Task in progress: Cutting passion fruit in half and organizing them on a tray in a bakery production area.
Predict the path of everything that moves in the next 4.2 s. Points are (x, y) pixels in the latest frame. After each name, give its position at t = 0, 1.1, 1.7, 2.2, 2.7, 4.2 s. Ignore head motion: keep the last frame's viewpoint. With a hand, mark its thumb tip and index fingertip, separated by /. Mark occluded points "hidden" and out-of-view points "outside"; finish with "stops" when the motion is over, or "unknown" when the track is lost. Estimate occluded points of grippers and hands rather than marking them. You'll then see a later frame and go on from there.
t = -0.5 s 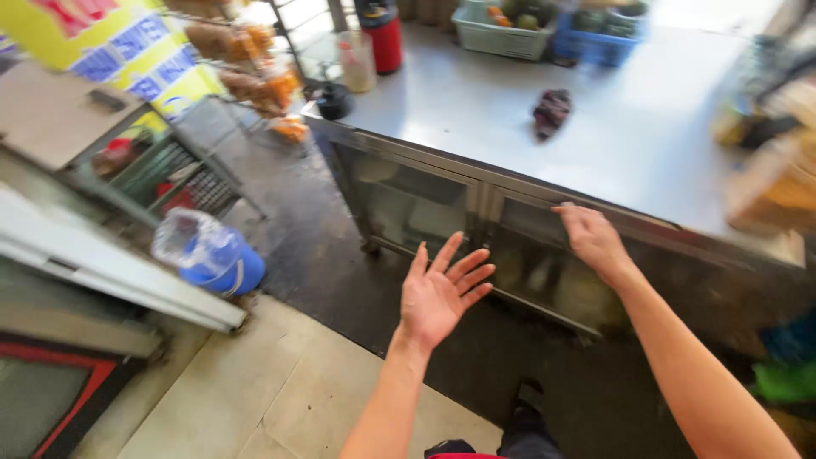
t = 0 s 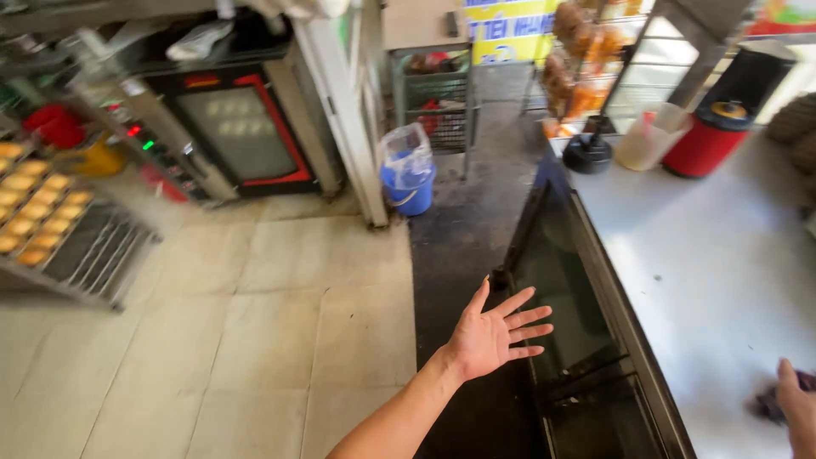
dark patterned cleaning cloth: (780, 399) (564, 198) (370, 231) (411, 276) (422, 295) outside
left hand: (483, 277)/(534, 286) (554, 237)/(570, 216) (374, 237)/(385, 231) (413, 280)/(426, 283) (389, 247)/(393, 257) outside
right hand: (759, 353)/(796, 369) (584, 157)/(587, 148) (351, 290)/(373, 256) (424, 277)/(428, 270) (492, 303)/(473, 301) outside

